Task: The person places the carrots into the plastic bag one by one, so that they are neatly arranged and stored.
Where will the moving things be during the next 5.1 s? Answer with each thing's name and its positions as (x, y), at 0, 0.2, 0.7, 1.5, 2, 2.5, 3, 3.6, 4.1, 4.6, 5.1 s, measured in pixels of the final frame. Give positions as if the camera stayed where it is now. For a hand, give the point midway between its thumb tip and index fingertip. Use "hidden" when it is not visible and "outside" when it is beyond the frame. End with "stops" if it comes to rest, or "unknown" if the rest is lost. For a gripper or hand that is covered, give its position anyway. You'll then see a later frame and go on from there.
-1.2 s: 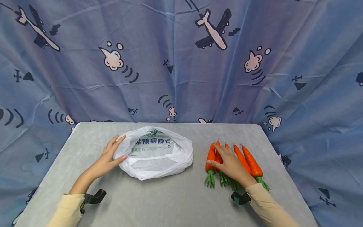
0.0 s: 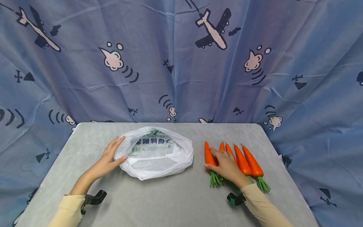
orange carrot with green top: (210, 160) (210, 160) (210, 160) (208, 159) (208, 158) (209, 156) (208, 153) (206, 151) (203, 146) (198, 145) (192, 145)
right hand: (213, 156) (213, 157) (213, 157) (212, 156) (212, 155) (213, 152) (212, 151) (211, 148) (210, 145) (205, 145) (199, 145)

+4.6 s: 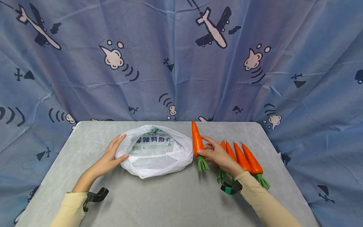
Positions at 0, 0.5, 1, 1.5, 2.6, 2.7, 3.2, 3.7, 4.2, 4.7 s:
orange carrot with green top: (198, 143) (193, 143) (187, 142) (177, 143) (154, 152) (154, 153) (152, 157) (145, 156) (142, 152) (140, 150)
right hand: (205, 143) (199, 144) (193, 143) (183, 143) (162, 152) (161, 153) (160, 157) (151, 156) (148, 152) (146, 150)

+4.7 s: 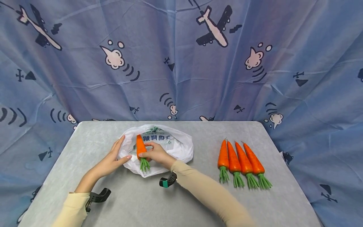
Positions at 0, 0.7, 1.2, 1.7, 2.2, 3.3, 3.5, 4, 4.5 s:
right hand: (148, 150) (147, 150) (144, 152) (144, 153) (144, 153) (145, 152) (147, 151) (157, 149) (179, 147)

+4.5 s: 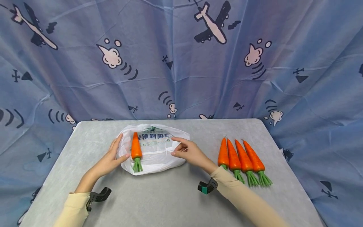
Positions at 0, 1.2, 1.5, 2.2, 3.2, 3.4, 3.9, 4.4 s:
orange carrot with green top: (223, 158) (223, 158) (223, 158) (222, 157) (211, 153) (207, 152) stops
right hand: (178, 146) (225, 146) (230, 147) (230, 147) (222, 146) (221, 146) (219, 146) (217, 146)

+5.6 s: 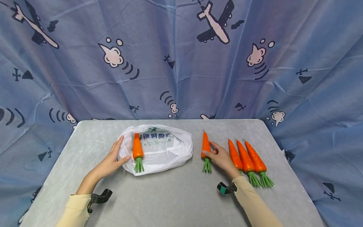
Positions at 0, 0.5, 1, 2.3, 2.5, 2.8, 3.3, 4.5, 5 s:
orange carrot with green top: (206, 150) (206, 150) (206, 149) (199, 144) (196, 143) (189, 144) (179, 145) (156, 153) (152, 151)
right hand: (213, 146) (212, 146) (212, 146) (204, 141) (200, 140) (194, 140) (183, 142) (160, 150) (156, 148)

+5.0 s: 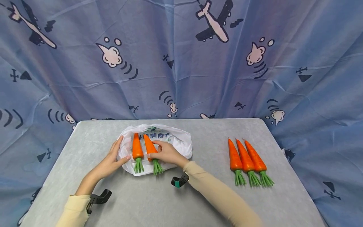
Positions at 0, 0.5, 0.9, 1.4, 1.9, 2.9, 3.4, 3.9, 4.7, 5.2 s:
right hand: (156, 148) (154, 145) (154, 145) (153, 144) (152, 144) (151, 145) (151, 145) (152, 146) (161, 148) (185, 151)

